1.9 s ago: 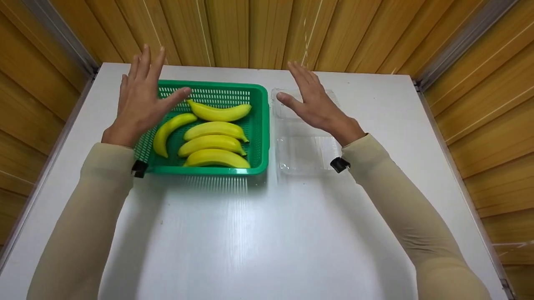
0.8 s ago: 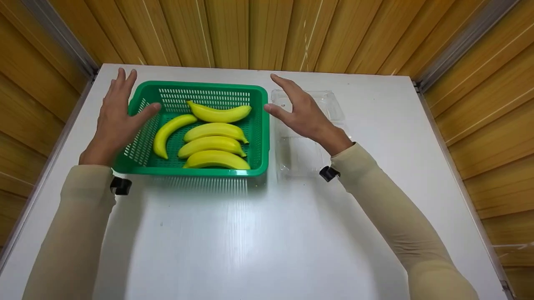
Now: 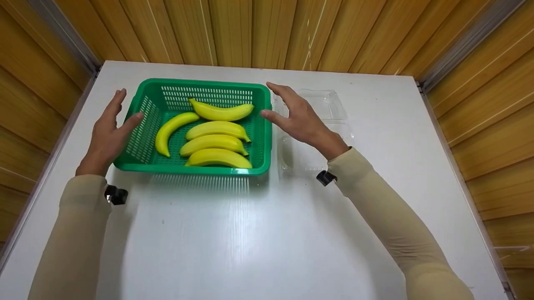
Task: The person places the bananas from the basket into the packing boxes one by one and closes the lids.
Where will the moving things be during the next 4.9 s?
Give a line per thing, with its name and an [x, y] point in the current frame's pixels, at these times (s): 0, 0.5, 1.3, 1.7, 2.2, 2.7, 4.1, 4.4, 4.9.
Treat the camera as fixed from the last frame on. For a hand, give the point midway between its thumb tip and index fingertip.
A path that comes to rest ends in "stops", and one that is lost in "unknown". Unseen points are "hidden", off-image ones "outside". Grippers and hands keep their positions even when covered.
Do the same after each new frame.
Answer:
left hand: [136, 102] [134, 112] [134, 120] stops
right hand: [269, 101] [269, 103] [268, 104] [266, 106] [263, 108] [257, 109] [225, 125] [224, 126] [221, 133]

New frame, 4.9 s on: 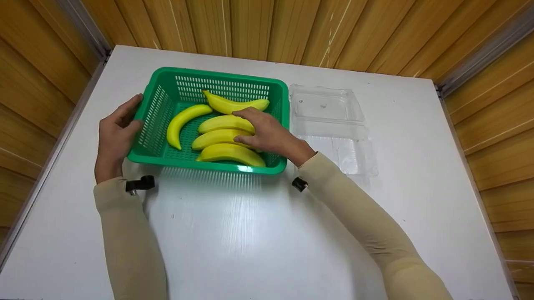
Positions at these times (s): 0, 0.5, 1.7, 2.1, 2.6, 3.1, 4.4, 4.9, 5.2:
yellow banana: [231, 152] [231, 152] [230, 155] [230, 155] [225, 148] [224, 145] [234, 126] [247, 115] [261, 114]
right hand: [237, 129] [228, 144] [229, 157] [231, 157] [226, 150] [225, 147] [235, 127] [250, 117] [265, 118]

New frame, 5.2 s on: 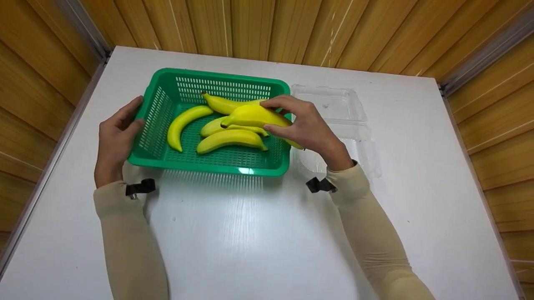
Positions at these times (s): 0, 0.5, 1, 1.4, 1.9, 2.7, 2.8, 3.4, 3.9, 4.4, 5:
yellow banana: [263, 116] [298, 125] [319, 124] [334, 124] [347, 126] [341, 130] [341, 130] [338, 134] stops
right hand: [266, 119] [290, 127] [306, 129] [324, 130] [339, 132] [336, 135] stops

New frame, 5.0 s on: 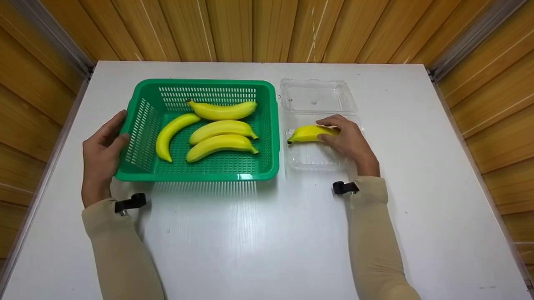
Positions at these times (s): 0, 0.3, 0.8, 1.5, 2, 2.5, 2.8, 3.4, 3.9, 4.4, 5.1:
yellow banana: [221, 142] [221, 142] [221, 142] [221, 142] [221, 142] [220, 143] [219, 145] [218, 147] [212, 139] [213, 128] [244, 119]
right hand: [322, 133] [320, 124] [282, 108] [233, 126] [222, 140] [226, 144] [225, 147] [225, 149] [219, 141] [223, 128] [258, 122]

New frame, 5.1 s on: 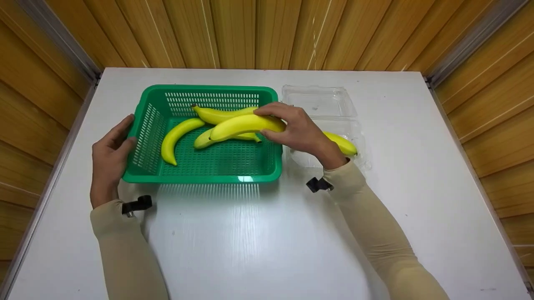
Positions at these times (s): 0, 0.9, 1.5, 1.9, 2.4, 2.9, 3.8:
yellow banana: [248, 123] [290, 126] [313, 130] [320, 138] [321, 142] [322, 143] [320, 147]
right hand: [262, 125] [303, 129] [327, 135] [334, 141] [334, 146] [337, 147] [332, 149]

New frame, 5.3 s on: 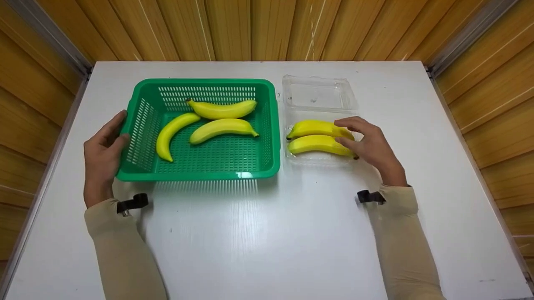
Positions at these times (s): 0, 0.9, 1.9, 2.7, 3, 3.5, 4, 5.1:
right hand: [340, 135] [333, 129] [280, 124] [244, 122] [236, 120] [226, 119] [228, 124] [236, 137]

